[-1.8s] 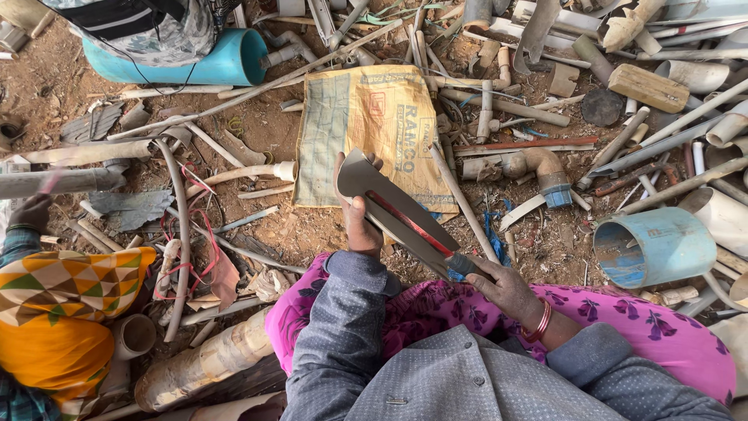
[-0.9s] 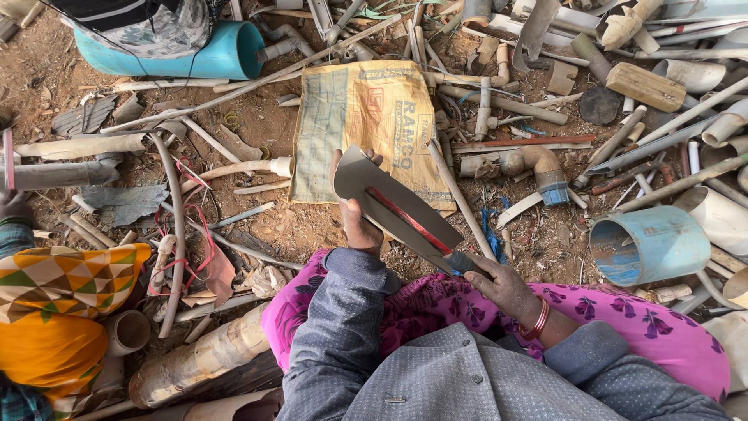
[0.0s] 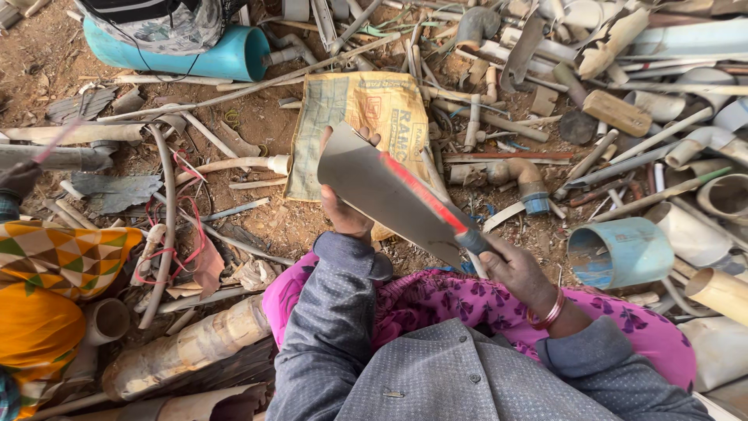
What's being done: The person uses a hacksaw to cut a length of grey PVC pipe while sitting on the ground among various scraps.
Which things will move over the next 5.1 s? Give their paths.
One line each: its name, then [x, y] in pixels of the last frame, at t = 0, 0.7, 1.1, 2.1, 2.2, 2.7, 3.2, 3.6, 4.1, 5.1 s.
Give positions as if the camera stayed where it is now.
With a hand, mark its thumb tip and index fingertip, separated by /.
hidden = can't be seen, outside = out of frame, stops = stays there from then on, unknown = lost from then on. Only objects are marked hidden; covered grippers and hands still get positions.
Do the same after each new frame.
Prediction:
grey split PVC pipe piece: [389, 193] [393, 166] [386, 180] [391, 190] [397, 196] [391, 187] stops
red hacksaw blade tool with blue handle: [442, 212] [464, 164] [423, 181] [408, 178] [409, 171] [389, 204] [406, 178] [406, 184] [390, 204] [390, 211]
left hand: [322, 188]/[330, 129] [283, 167]/[300, 80] [295, 171]/[313, 100] [321, 159]/[348, 114] [326, 157]/[363, 117] [319, 159]/[340, 115] [327, 159]/[351, 119] [330, 161]/[344, 118] [325, 162]/[336, 116] [311, 165]/[342, 113]
right hand: [483, 256]/[476, 234] [515, 222]/[511, 198] [472, 224]/[472, 194] [445, 217]/[441, 188] [446, 213]/[445, 185] [429, 244]/[424, 212] [437, 220]/[436, 190] [438, 225]/[440, 194] [433, 247]/[425, 217] [436, 257]/[433, 226]

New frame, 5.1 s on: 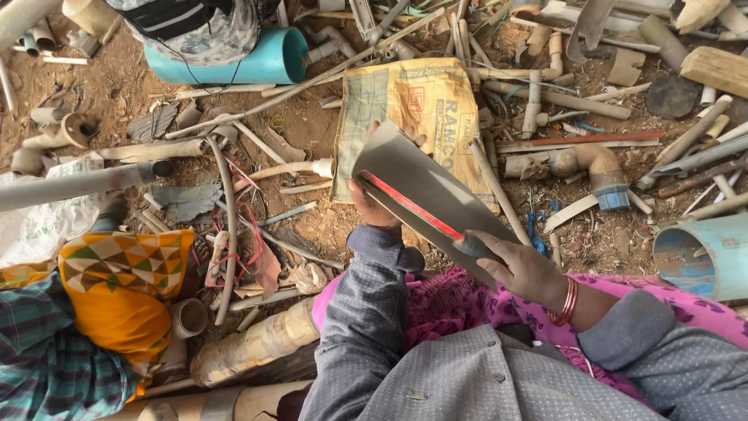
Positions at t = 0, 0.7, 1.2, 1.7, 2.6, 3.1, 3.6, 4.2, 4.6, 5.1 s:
red hacksaw blade tool with blue handle: [431, 221] [430, 223] [448, 198] [444, 203] [436, 215] [448, 195] [437, 215] [449, 198] stops
left hand: [347, 183]/[376, 125] [342, 176]/[361, 124] [352, 176]/[367, 127] [358, 176]/[375, 125] [358, 177]/[365, 127] [357, 173]/[365, 128] [362, 174]/[368, 128] [367, 175]/[372, 129] stops
right hand: [484, 268]/[479, 236] [473, 268]/[466, 232] [481, 239]/[481, 214] [483, 244]/[480, 218] [481, 255]/[468, 226] [481, 237]/[478, 210] [478, 259]/[469, 228] [484, 240]/[479, 215] [485, 247]/[483, 224] [482, 247]/[482, 225]

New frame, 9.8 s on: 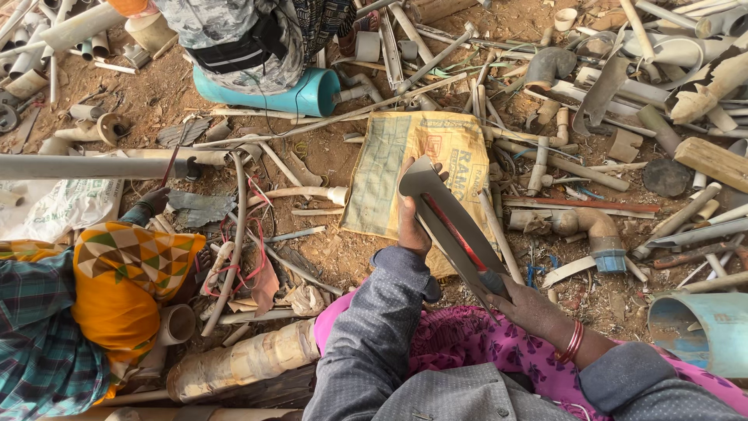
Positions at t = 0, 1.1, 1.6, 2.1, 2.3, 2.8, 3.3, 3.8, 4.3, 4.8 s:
red hacksaw blade tool with blue handle: [466, 248] [465, 249] [465, 251] [459, 257] [470, 246] [459, 260] [483, 246] [474, 284] [484, 254] [462, 275]
left hand: [407, 200]/[413, 160] [404, 200]/[411, 161] [393, 198]/[409, 163] [394, 201]/[407, 162] [390, 198]/[404, 163] [390, 201]/[402, 161] [382, 198]/[396, 161] [372, 205]/[404, 162] stops
right hand: [489, 299]/[496, 281] [486, 298]/[493, 280] [488, 299]/[492, 284] [484, 303]/[485, 282] [494, 295]/[491, 273] [487, 306]/[487, 284] [507, 292]/[507, 270] [505, 325]/[500, 304] [509, 302]/[519, 296] [495, 319]/[500, 304]

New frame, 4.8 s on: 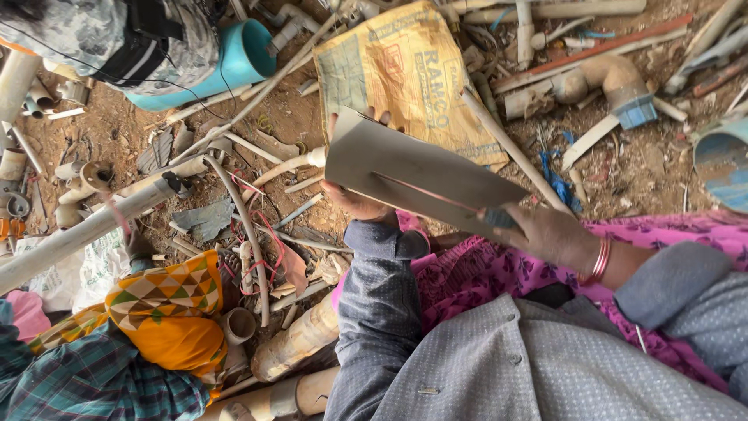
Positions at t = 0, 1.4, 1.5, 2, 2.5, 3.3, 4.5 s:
grey split PVC pipe piece: [421, 179] [420, 176] [423, 175] [414, 170] [417, 172] [423, 173] [379, 170]
red hacksaw blade tool with blue handle: [450, 202] [467, 167] [462, 190] [463, 194] [476, 156] [469, 172] [493, 119]
left hand: [317, 184]/[330, 116] [333, 180]/[337, 118] [335, 179]/[337, 119] [347, 171]/[347, 110] [358, 168]/[354, 112] [371, 168]/[366, 108] [355, 176]/[317, 124]
right hand: [497, 234]/[499, 215] [511, 207]/[511, 182] [505, 224]/[508, 198] [506, 227]/[499, 200] [505, 201]/[509, 183] [504, 214]/[503, 192] [521, 175]/[522, 165]

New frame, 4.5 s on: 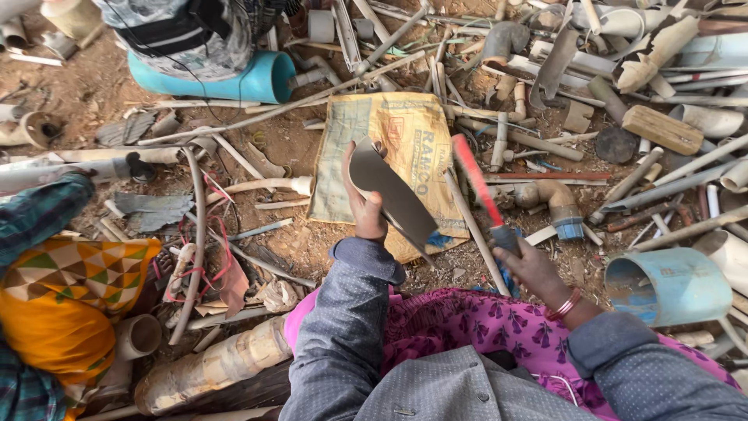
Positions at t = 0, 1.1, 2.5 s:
grey split PVC pipe piece: [392, 199] [388, 208] [409, 210]
red hacksaw blade tool with blue handle: [485, 198] [453, 221] [524, 203]
left hand: [374, 194]/[350, 143] [363, 214]/[321, 156] [389, 216]/[409, 192]
right hand: [496, 250]/[498, 244] [475, 267]/[467, 263] [499, 252]/[495, 247]

